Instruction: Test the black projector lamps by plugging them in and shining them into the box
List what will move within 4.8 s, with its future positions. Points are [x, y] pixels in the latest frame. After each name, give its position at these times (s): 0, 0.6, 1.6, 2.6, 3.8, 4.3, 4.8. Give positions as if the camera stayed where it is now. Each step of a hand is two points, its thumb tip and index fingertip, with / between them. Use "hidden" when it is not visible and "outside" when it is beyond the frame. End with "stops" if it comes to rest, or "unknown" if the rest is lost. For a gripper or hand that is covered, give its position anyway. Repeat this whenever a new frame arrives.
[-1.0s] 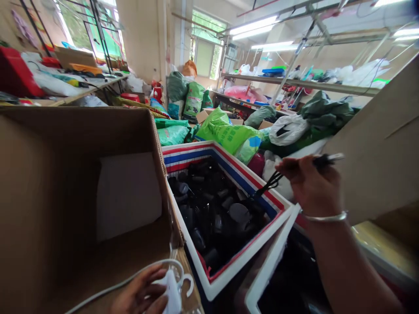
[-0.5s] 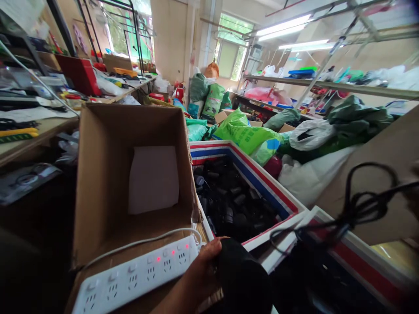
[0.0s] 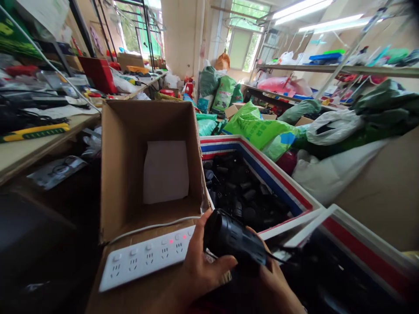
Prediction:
black projector lamp with cord: [234, 242] [226, 251] [219, 240] [148, 215] [155, 219] [161, 219] [172, 221]
left hand: [234, 257]/[213, 214] [210, 245]/[208, 235] [206, 244]/[200, 233] [118, 239]/[115, 232] [132, 227]/[128, 218] [138, 226]/[132, 219] [157, 239]/[153, 229]
right hand: [255, 265]/[247, 231] [230, 267]/[241, 236] [231, 268]/[230, 260] [192, 231]/[195, 235] unknown

